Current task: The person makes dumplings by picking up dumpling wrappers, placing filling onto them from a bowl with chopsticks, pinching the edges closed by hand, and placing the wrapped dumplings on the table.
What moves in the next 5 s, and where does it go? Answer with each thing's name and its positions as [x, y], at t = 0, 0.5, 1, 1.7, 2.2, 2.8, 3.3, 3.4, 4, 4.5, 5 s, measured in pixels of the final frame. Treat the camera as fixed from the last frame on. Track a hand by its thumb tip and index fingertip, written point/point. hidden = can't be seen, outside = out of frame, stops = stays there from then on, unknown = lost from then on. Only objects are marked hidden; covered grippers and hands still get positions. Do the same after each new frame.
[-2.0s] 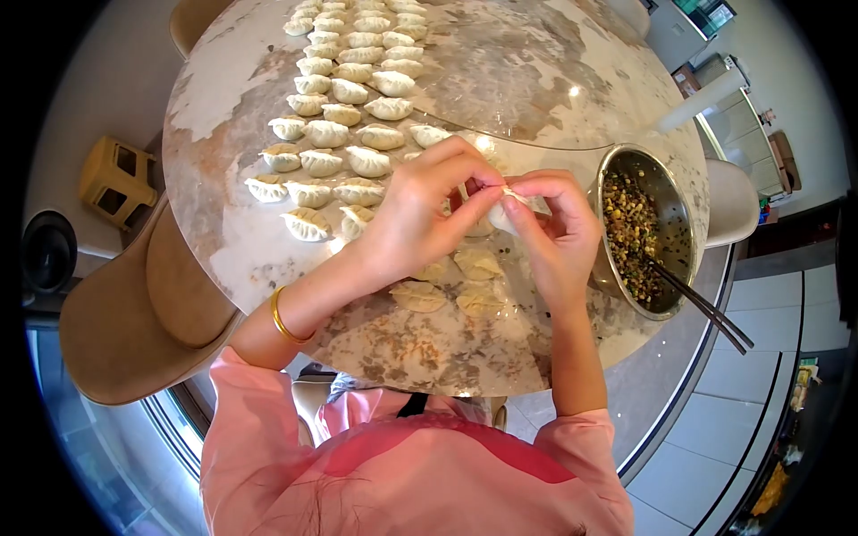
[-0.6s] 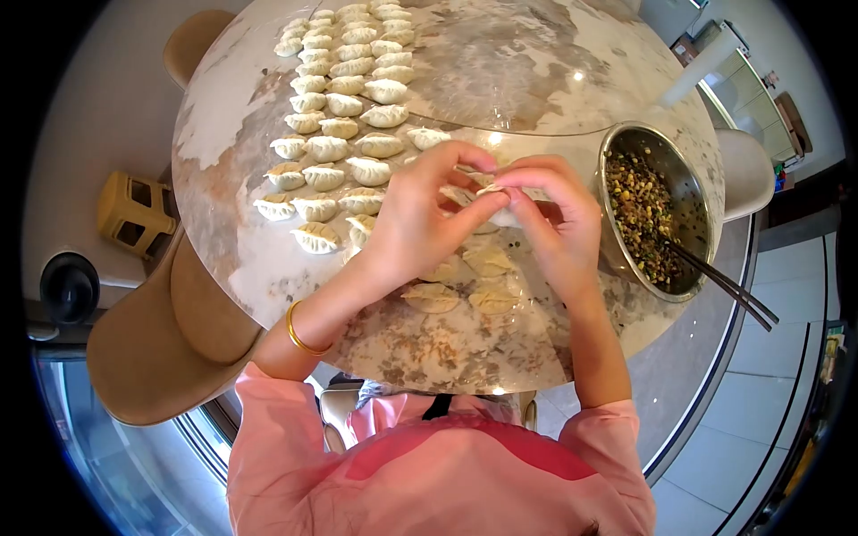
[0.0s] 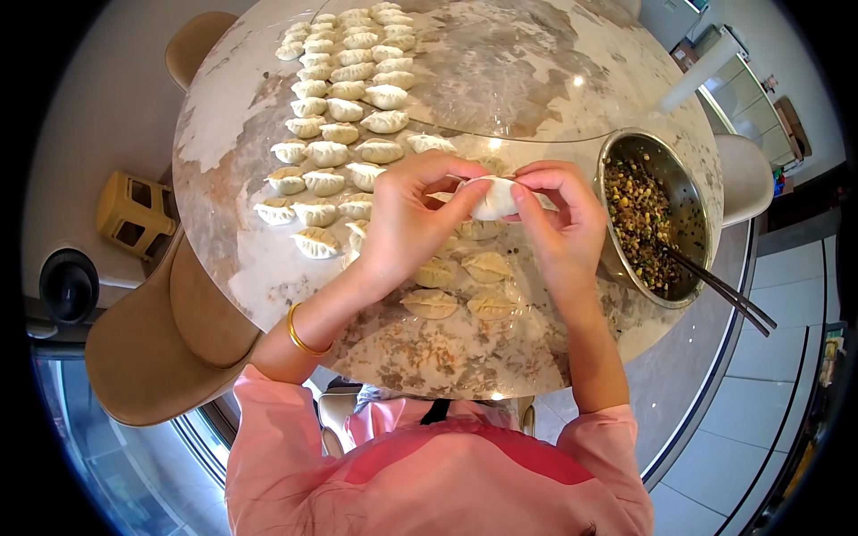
pleated dumpling: [493, 198] [498, 208] [483, 199] [487, 200] [487, 206] [485, 212] [487, 208] [483, 213] [492, 191] [498, 202] [495, 211]
left hand: [482, 185]/[483, 175] [492, 198]/[495, 183] [477, 188]/[474, 179] [479, 188]/[474, 178] [482, 198]/[480, 178] [489, 205]/[472, 154] [489, 206]/[472, 136] [490, 213]/[474, 134] [496, 200]/[505, 185] [481, 229]/[499, 193] [497, 228]/[511, 196]
right hand: [515, 191]/[518, 183] [510, 195]/[513, 187] [505, 197]/[511, 185] [502, 195]/[505, 186] [501, 199]/[505, 183] [499, 200]/[505, 193] [501, 197]/[509, 187] [497, 206]/[504, 193] [508, 201]/[514, 189] [485, 216]/[489, 194] [485, 212]/[492, 201]

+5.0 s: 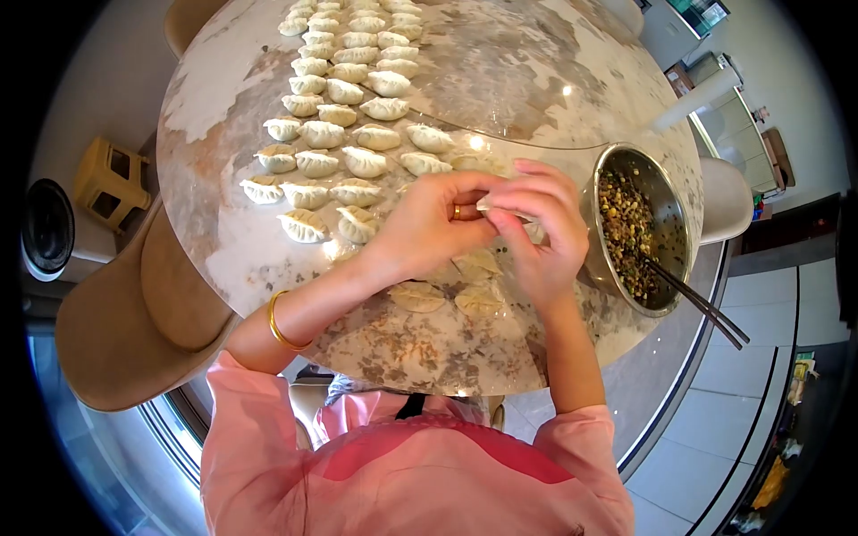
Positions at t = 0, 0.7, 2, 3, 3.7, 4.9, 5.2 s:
pleated dumpling: [499, 209] [502, 191] [446, 100] hidden [435, 113] stops
left hand: [499, 226]/[514, 195] [496, 214]/[504, 178] [455, 87]/[456, 82] [579, 143]/[603, 128] [385, 119]/[390, 107] [379, 138]/[382, 125] [371, 137]/[373, 124]
right hand: [490, 209]/[500, 198] [506, 201]/[519, 187] [563, 263]/[572, 252] [566, 284]/[585, 273] [685, 215]/[686, 207] [652, 199]/[650, 189] [658, 196]/[658, 187]

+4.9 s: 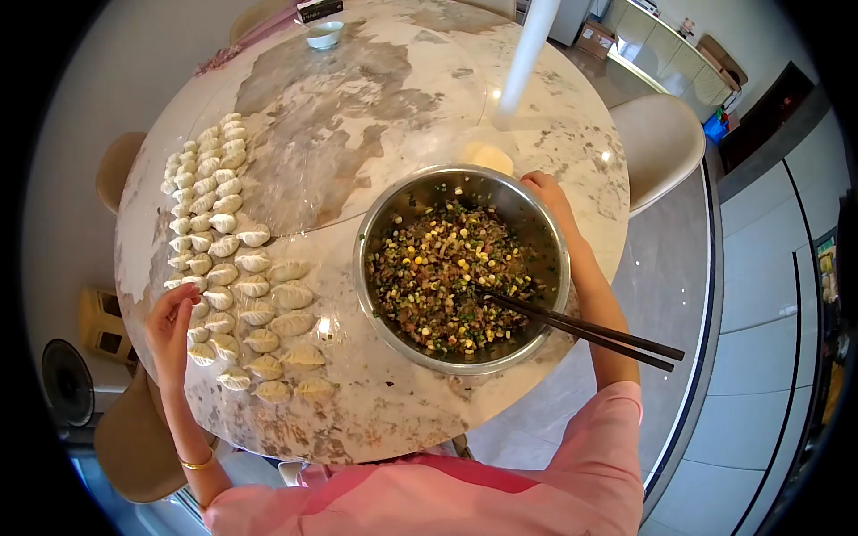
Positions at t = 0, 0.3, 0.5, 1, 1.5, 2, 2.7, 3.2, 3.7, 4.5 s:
round dumpling wrapper: hidden hidden hidden [666, 185] [299, 377] [265, 342] [295, 322] stops
pair of dark chopsticks: [579, 327] [579, 327] [579, 327] [579, 327] [579, 327] [579, 327] [612, 299] [600, 309] [577, 292] [555, 288]
left hand: [187, 301]/[190, 287] [184, 301]/[188, 287] [185, 301]/[188, 286] [231, 294]/[246, 277] [223, 309]/[312, 314] [207, 304]/[272, 306] [236, 290]/[303, 281] [245, 288]/[309, 281] stops
right hand: [521, 199]/[516, 189] [522, 194]/[519, 184] [525, 201]/[528, 194] [694, 160]/[687, 159] [281, 354]/[284, 344] [447, 390]/[449, 385] [659, 271]/[627, 299] [650, 288]/[615, 304] [634, 289]/[603, 300] [604, 283]/[577, 291]

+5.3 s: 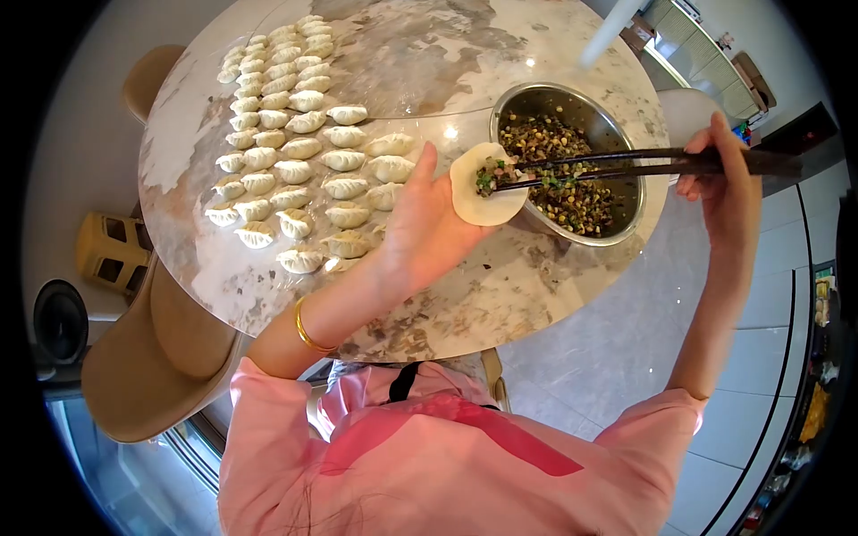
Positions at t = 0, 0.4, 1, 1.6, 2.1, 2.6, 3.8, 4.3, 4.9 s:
round dumpling wrapper: [488, 185] [478, 182] [458, 177] [452, 176] [462, 171] hidden [489, 166] [485, 170] [476, 170]
pair of dark chopsticks: [641, 163] [625, 157] [654, 155] [652, 210] [653, 203] [658, 206] [625, 177] [604, 156] [600, 181]
left hand: [430, 143]/[506, 151] [415, 140]/[500, 150] [397, 138]/[478, 146] [392, 139]/[464, 145] [402, 132]/[475, 140] unknown
right hand: [722, 117]/[693, 142] [743, 120]/[705, 141] [756, 149]/[725, 162] [690, 200]/[664, 208] [706, 217]/[681, 216] [702, 198]/[673, 204] [719, 176]/[684, 183] [724, 173]/[682, 172] [706, 189]/[670, 196]

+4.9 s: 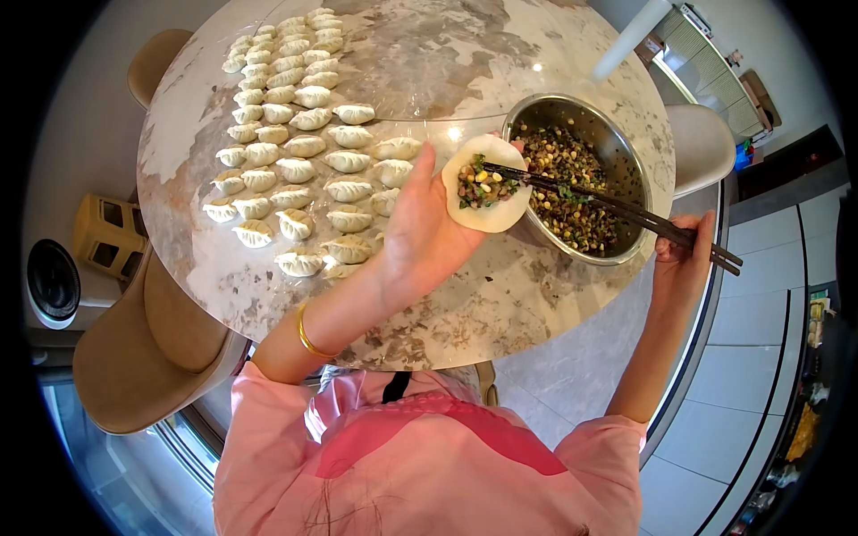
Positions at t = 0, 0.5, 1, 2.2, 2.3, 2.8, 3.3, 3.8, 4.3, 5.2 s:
pair of dark chopsticks: [613, 205] [599, 213] [596, 206] [703, 215] [707, 217] [665, 209] [618, 212] [597, 245] [598, 250] [650, 259]
right hand: [714, 217]/[678, 221] [708, 226]/[672, 231] [698, 216]/[663, 219] [730, 189]/[706, 200] [731, 188]/[708, 203] [744, 250]/[714, 243] [705, 229]/[675, 235] [697, 252]/[670, 260] [688, 249]/[662, 260] [678, 293]/[678, 292]

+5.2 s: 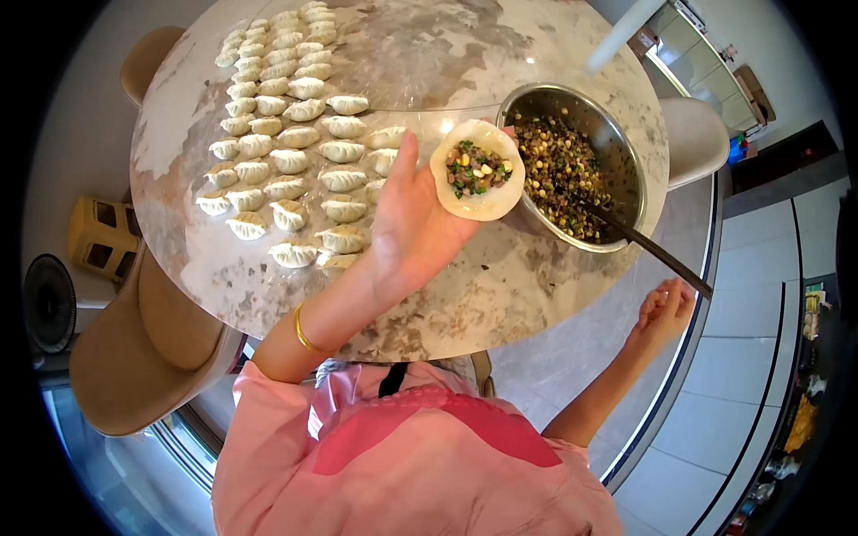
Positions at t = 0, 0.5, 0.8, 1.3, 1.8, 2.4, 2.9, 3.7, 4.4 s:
round dumpling wrapper: [477, 170] [467, 194] [466, 189] [462, 204] [465, 218] [476, 215] [489, 223] [489, 203] [468, 208]
left hand: [408, 131]/[491, 127] [392, 156]/[482, 150] [408, 163]/[483, 156] [473, 201]/[475, 184] [464, 203]/[474, 194] [458, 199]/[468, 185] [483, 203]/[482, 193] [457, 193]/[458, 181] [462, 183]/[463, 180]
right hand: [675, 280]/[675, 280] [457, 257]/[474, 234] [475, 226]/[485, 219] [482, 206]/[501, 197] [486, 219]/[523, 184] [494, 214]/[495, 199] [494, 210]/[495, 204] [512, 197]/[509, 194] [478, 194]/[478, 188]

